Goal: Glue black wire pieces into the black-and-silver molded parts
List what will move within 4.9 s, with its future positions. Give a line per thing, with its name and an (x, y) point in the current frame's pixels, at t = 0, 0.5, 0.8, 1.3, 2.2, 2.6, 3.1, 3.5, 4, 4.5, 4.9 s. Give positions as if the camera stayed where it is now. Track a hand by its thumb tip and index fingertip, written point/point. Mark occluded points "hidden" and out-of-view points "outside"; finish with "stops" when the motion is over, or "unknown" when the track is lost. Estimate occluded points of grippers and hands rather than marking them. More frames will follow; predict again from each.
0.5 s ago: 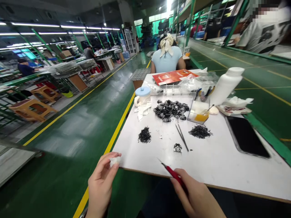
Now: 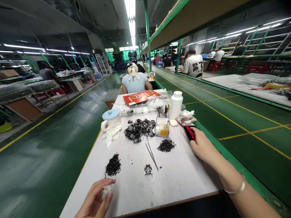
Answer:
small translucent glue bottle: (104, 195) (132, 173) (152, 158) (156, 152) (153, 155) (153, 155) (157, 145) (156, 142) stops
red utility knife: (190, 133) (178, 135) stops
right hand: (194, 138)/(190, 128) (165, 163)/(157, 150) (154, 165)/(149, 153) (154, 153)/(159, 151) (155, 158)/(154, 159) (154, 158)/(154, 159) (156, 145)/(159, 143) (155, 142)/(158, 142) (154, 145)/(158, 137) (157, 147)/(161, 144) (158, 147)/(161, 144)

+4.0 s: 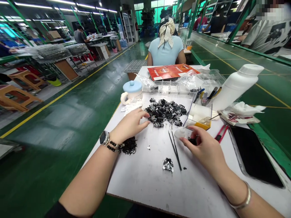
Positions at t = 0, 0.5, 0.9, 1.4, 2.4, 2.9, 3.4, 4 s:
small translucent glue bottle: (182, 133) (180, 134) (180, 134) (181, 133) (201, 144) (218, 153) stops
black-and-silver molded part: (168, 165) (168, 165) (168, 165) (168, 163) (174, 158) stops
left hand: (149, 122)/(150, 119) (156, 127)/(158, 123) (156, 120)/(157, 118) (172, 167)/(168, 154) (177, 165)/(173, 154) stops
right hand: (182, 138)/(188, 129) (186, 143)/(190, 139) (188, 143)/(191, 139) (181, 141)/(186, 132) unknown

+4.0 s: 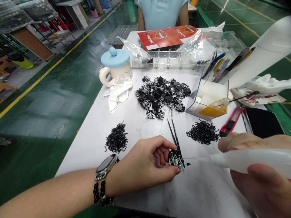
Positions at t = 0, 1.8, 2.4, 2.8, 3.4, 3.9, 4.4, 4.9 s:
small translucent glue bottle: (252, 160) hidden (184, 121) stops
black-and-silver molded part: (176, 159) (175, 160) hidden hidden (186, 182) (182, 174) (180, 172) (181, 172)
tiny silver piece: (141, 143) (141, 143) (141, 143) (140, 144) (199, 152) (189, 147) (188, 150) (186, 151)
left hand: (180, 171)/(177, 154) (180, 171)/(176, 153) outside outside outside/(192, 181) (191, 204)/(188, 168) (187, 199)/(183, 164) (189, 202)/(184, 166)

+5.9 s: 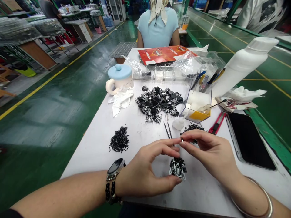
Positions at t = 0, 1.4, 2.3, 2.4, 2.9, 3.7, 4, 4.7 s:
black-and-silver molded part: (178, 168) (172, 157) (174, 157) stops
tiny silver piece: (182, 140) (177, 156) (178, 157) (177, 156) (177, 156) (179, 156) (179, 155) hidden
left hand: (179, 184)/(181, 160) (175, 166)/(176, 147) (175, 167)/(178, 149) (176, 167)/(178, 149) (176, 167)/(178, 149) (178, 167)/(178, 149) (179, 168)/(180, 150) (179, 170)/(180, 149)
right hand: (182, 143)/(183, 138) (179, 159)/(177, 154) (183, 158)/(181, 158) (184, 159)/(181, 158) (184, 159)/(183, 161) (185, 158)/(184, 161) (185, 159)/(186, 163) (180, 156)/(182, 160)

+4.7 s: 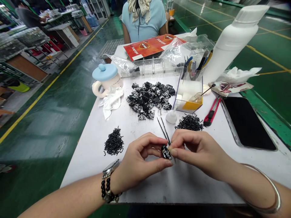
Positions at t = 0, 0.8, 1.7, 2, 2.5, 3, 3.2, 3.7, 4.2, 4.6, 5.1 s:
black-and-silver molded part: (166, 153) (164, 153) (165, 153) (164, 155) (164, 159) (165, 160) (166, 161) (167, 162) (166, 160) (168, 155) (169, 151)
left hand: (171, 167)/(170, 144) (170, 167)/(165, 143) (170, 167)/(160, 148) (169, 170)/(161, 150) (170, 172)/(162, 152) (168, 170)/(165, 153) (167, 171)/(165, 155) (166, 171)/(166, 157) (168, 173)/(166, 156) (166, 168)/(167, 146) (164, 159)/(166, 143)
right hand: (171, 152)/(173, 155) (169, 156)/(169, 154) (174, 154)/(170, 157) (176, 158)/(171, 162) (175, 163)/(169, 164) (173, 161)/(169, 160) (173, 163)/(170, 161) (175, 166)/(172, 165) (178, 163)/(172, 162) (179, 161)/(172, 138) (175, 157)/(172, 144)

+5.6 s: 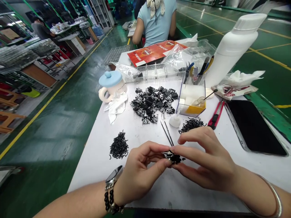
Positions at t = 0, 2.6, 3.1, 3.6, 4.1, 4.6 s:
black-and-silver molded part: (173, 157) (164, 156) (165, 155) (167, 157) stops
thin black applicator stick: (208, 96) hidden hidden (207, 96) (197, 95) (197, 95)
left hand: (169, 163)/(171, 151) (163, 161)/(163, 147) (163, 161)/(165, 148) (163, 162)/(167, 156) (171, 163)/(158, 150) (171, 162)/(157, 150)

